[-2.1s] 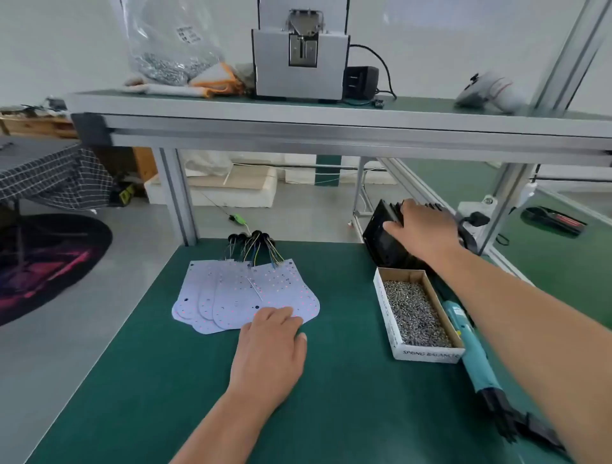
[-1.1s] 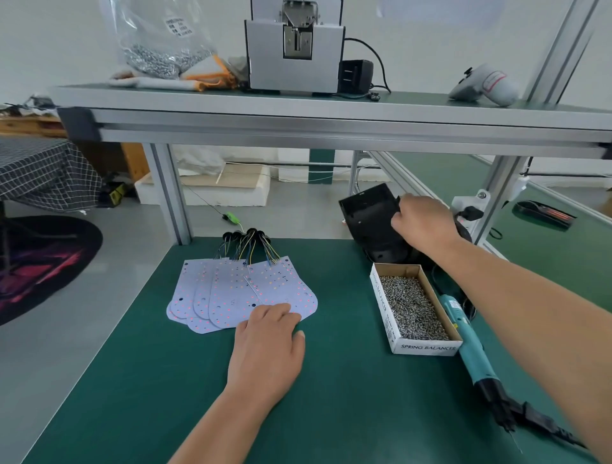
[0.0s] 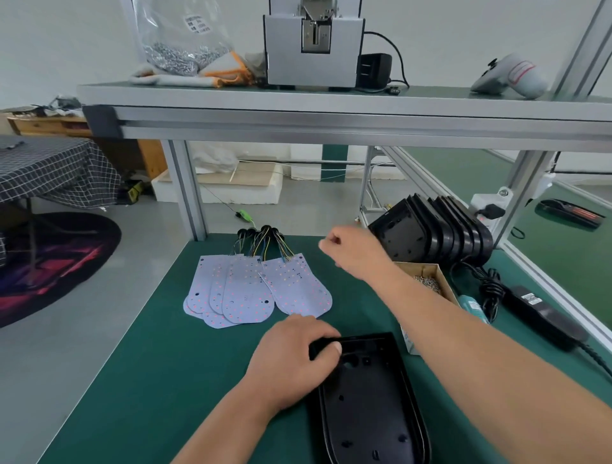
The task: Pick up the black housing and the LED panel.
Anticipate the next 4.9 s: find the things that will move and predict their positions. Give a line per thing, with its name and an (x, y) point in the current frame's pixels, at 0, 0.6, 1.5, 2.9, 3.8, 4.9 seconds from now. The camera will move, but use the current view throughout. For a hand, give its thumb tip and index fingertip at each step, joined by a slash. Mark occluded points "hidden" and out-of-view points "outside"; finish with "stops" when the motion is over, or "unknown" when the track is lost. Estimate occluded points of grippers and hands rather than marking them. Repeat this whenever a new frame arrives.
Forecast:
black plastic housing: (369, 402) (354, 390) (369, 394) (386, 416) stops
white LED panel with cable: (298, 286) (312, 287) (344, 295) (361, 250) (332, 436) (301, 335)
white LED panel with cable: hidden (291, 290) (319, 283) (317, 303) (372, 322) (372, 322)
left hand: (337, 344)/(341, 336) (334, 338)/(337, 334) (334, 326)/(332, 331) (318, 316)/(316, 298) (348, 387)/(354, 388) (301, 311)/(310, 314)
right hand: (326, 246)/(339, 258) (301, 241)/(306, 247) (333, 244)/(333, 245) (412, 177)/(396, 185) (403, 260)/(397, 266) (532, 266)/(519, 280)

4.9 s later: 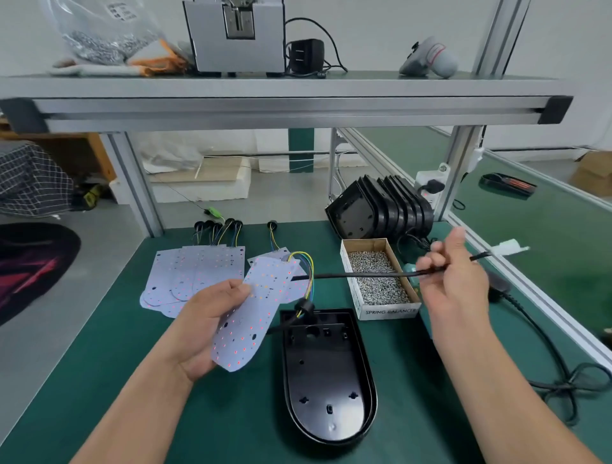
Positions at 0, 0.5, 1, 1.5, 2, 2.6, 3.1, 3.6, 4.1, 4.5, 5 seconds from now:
black plastic housing: (327, 373) (327, 373) (327, 373) (338, 378) (345, 370) (341, 346) (335, 329) (317, 324) (320, 330) (335, 329) (347, 322)
white LED panel with cable: (253, 312) (262, 297) (276, 305) (291, 307) (296, 309) (284, 302) (276, 295) (287, 302) (289, 304) (287, 330) (283, 354)
left hand: (250, 289)/(262, 293) (255, 285)/(270, 286) (262, 290)/(282, 285) (272, 291)/(294, 283) (277, 297)/(292, 295) (266, 291)/(279, 283) (262, 285)/(272, 278) (271, 294)/(290, 284) (273, 294)/(286, 297) (275, 300)/(293, 308) (281, 320)/(285, 325)
right hand: (452, 228)/(444, 242) (332, 305)/(331, 297) (322, 324)/(323, 316) (347, 324)/(336, 327) (348, 331)/(330, 323) (333, 296)/(329, 273) (340, 281)/(341, 276) (321, 304)/(309, 305) (391, 244)/(376, 256) (398, 243)/(390, 251) (406, 249)/(404, 253)

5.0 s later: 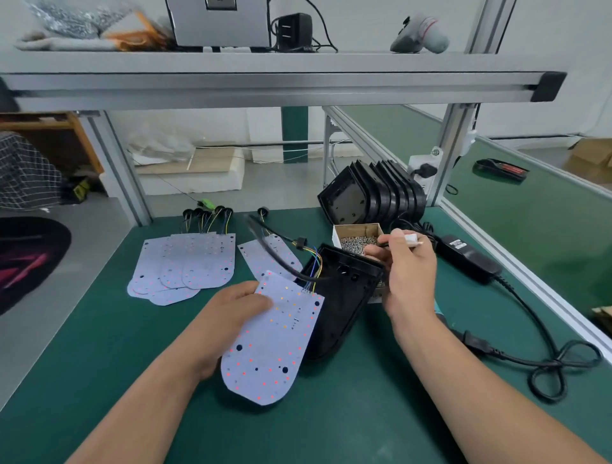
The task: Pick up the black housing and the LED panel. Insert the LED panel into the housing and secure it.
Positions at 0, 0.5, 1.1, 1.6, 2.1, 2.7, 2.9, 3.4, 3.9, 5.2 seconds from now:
black plastic housing: (337, 304) (342, 314) (335, 303) (318, 285) (309, 279) (297, 273) (287, 263) (277, 267) (286, 266) (303, 270)
white LED panel with cable: (273, 338) (297, 340) (282, 330) (266, 304) (262, 297) (252, 285) (244, 270) (262, 277) (302, 295) (335, 327)
left hand: (270, 304)/(275, 309) (288, 309)/(307, 294) (268, 296)/(287, 288) (246, 277)/(264, 267) (239, 273)/(256, 261) (231, 263)/(253, 257) (218, 256)/(236, 243) (234, 269)/(231, 251) (289, 297)/(287, 277) (280, 283)/(270, 243)
right hand: (397, 231)/(396, 236) (386, 230)/(387, 232) (398, 214)/(402, 214) (320, 276)/(328, 281) (379, 237)/(376, 219) (322, 266)/(326, 266) (328, 259)/(332, 264) (323, 270)/(339, 238) (342, 225)/(318, 251) (349, 221)/(347, 209)

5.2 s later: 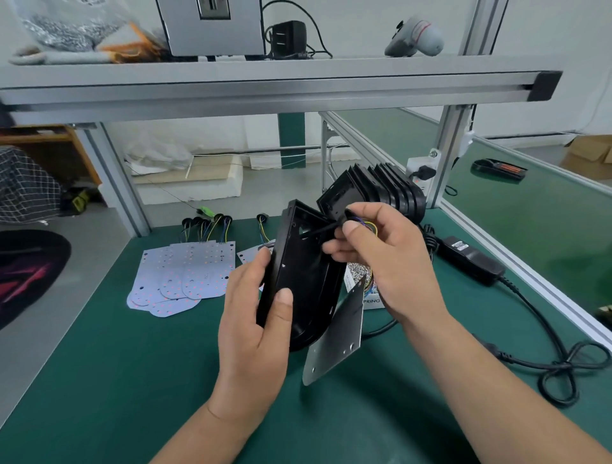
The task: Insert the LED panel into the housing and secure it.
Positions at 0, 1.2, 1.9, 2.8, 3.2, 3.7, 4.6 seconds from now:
black plastic housing: (304, 277) (297, 276) (289, 285) (292, 283) (294, 285) (303, 286) (296, 304)
white LED panel with cable: (338, 335) (361, 327) (347, 335) (350, 332) (351, 328) (356, 314) (326, 337)
left hand: (281, 292)/(269, 251) (296, 295)/(272, 248) (286, 301)/(278, 253) (295, 302)/(277, 248) (297, 306)/(278, 246) (301, 299)/(296, 251) (303, 299)/(305, 274)
right hand: (349, 226)/(347, 214) (294, 223)/(304, 220) (280, 234)/(283, 236) (283, 232)/(288, 231) (285, 237)/(289, 249) (296, 240)/(298, 262) (296, 309)/(298, 284)

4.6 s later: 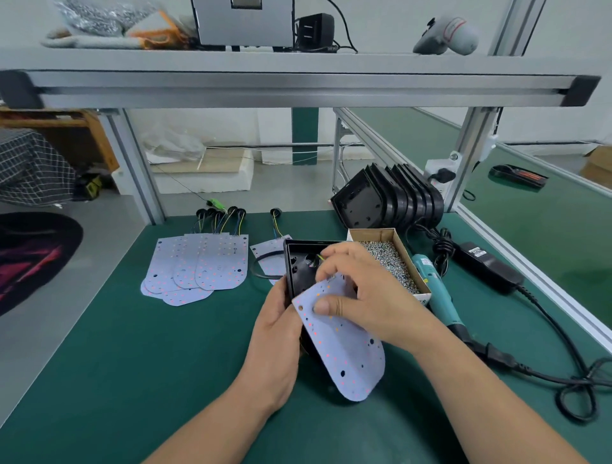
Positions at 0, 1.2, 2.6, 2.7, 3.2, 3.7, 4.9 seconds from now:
black plastic housing: (311, 301) (328, 315) (307, 311) (307, 309) (306, 288) (300, 292) (305, 328)
white LED panel with cable: (341, 337) (327, 315) (298, 323) (300, 318) (306, 298) (300, 293) (308, 323)
left hand: (319, 297)/(321, 272) (329, 317)/(322, 287) (293, 275)/(323, 288) (295, 276)/(320, 285) (300, 290)/(302, 269) (298, 288)/(293, 271) (285, 273)/(288, 265)
right hand: (312, 307)/(315, 282) (345, 262)/(344, 245) (341, 262)/(334, 255) (339, 268)/(332, 261) (353, 255)/(351, 238) (319, 320)/(319, 274) (325, 280)/(319, 271)

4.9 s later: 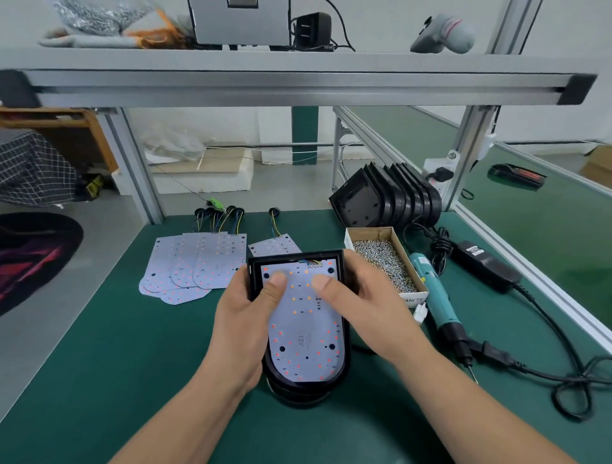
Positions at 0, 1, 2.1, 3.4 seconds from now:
black plastic housing: (301, 325) (267, 332) (295, 345) (271, 321)
white LED panel with cable: (304, 320) hidden (285, 346) hidden
left hand: (281, 271)/(284, 263) (265, 289)/(276, 291) (279, 273)/(306, 275) (250, 279)/(276, 268)
right hand: (321, 278)/(316, 269) (345, 256)/(346, 270) (324, 283)/(326, 291) (330, 269)/(333, 278)

